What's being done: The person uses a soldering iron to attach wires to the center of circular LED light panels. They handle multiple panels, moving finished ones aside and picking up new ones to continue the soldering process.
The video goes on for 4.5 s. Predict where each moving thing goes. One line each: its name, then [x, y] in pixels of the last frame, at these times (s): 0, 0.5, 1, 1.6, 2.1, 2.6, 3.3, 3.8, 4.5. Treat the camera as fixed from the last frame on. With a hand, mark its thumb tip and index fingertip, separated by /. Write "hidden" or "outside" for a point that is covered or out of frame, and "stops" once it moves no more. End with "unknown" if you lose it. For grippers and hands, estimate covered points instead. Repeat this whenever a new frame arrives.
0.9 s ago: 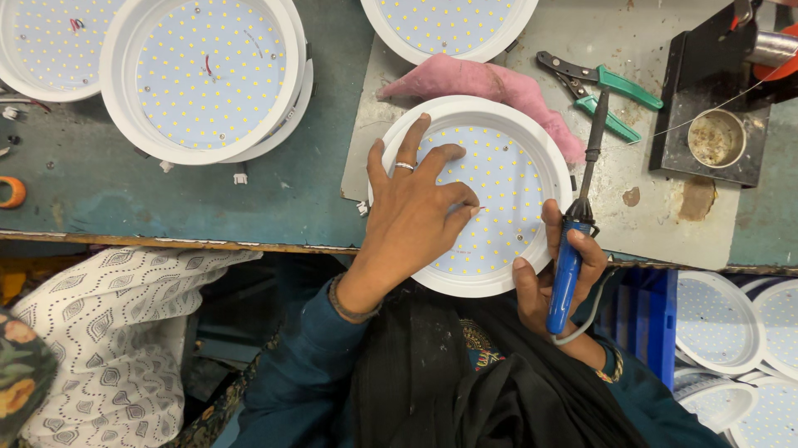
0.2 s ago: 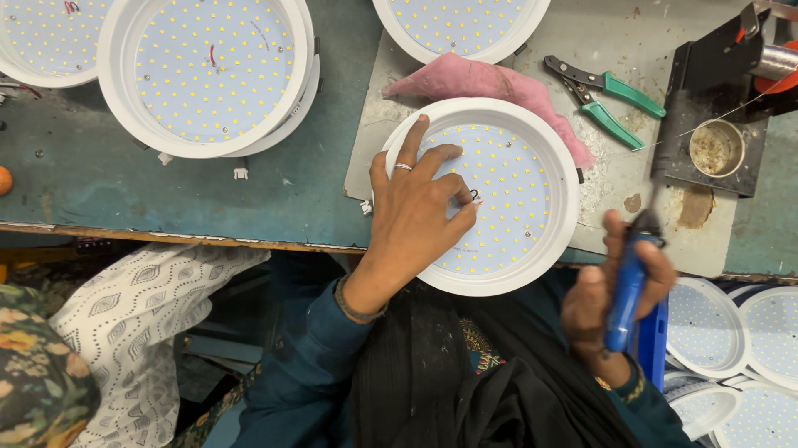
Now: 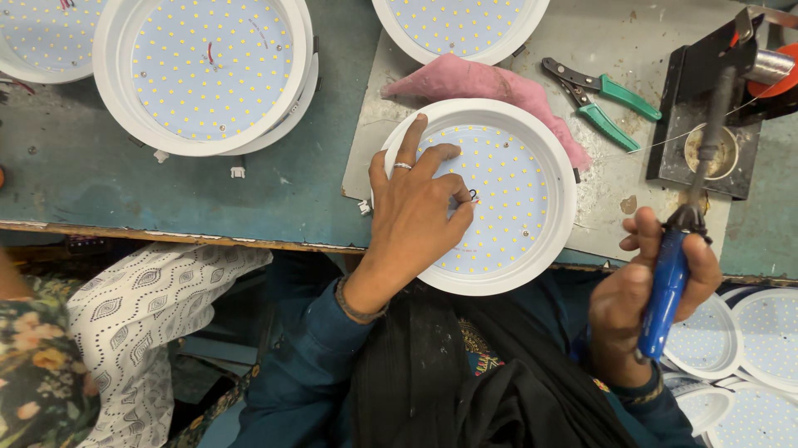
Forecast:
blue soldering iron: [683, 229] [644, 233] [619, 220] [626, 213] [671, 206] [683, 207] [616, 216] [606, 223] [594, 214]
round white LED panel: [475, 197] [468, 200] [469, 201] [471, 201] [481, 206] [476, 1] outside outside outside
stack of round white LED panels: [460, 17] [460, 17] [460, 17] [460, 17] [460, 17] [460, 17] [460, 17] outside outside
left hand: [469, 209]/[461, 210] [461, 209]/[455, 210] [461, 211]/[457, 213] [465, 212]/[458, 213] [430, 162]/[408, 130] outside [499, 36]/outside outside outside
right hand: [640, 272]/[691, 240] [680, 232]/[666, 220] [613, 200]/[597, 202] [632, 196]/[615, 202] [702, 220]/[673, 195] [693, 248]/[689, 202] [619, 244]/[623, 201] [603, 248]/[610, 212] [594, 243]/[601, 210]

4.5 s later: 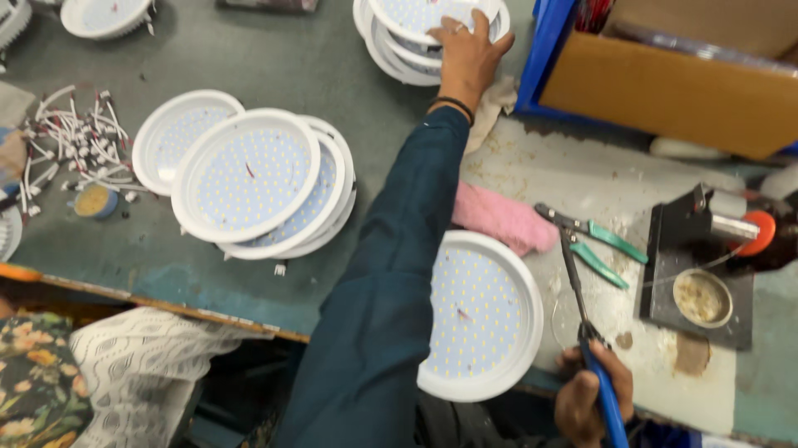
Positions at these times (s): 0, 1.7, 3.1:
blue soldering iron: [592, 348] [583, 353] [563, 316]
round white LED panel: [464, 315] [464, 315] [484, 346]
left hand: [490, 44]/[504, 30] [462, 223]/[479, 195] [481, 354]/[487, 350]
right hand: [591, 379]/[602, 345] [578, 380]/[588, 345] [553, 364]/[551, 312]

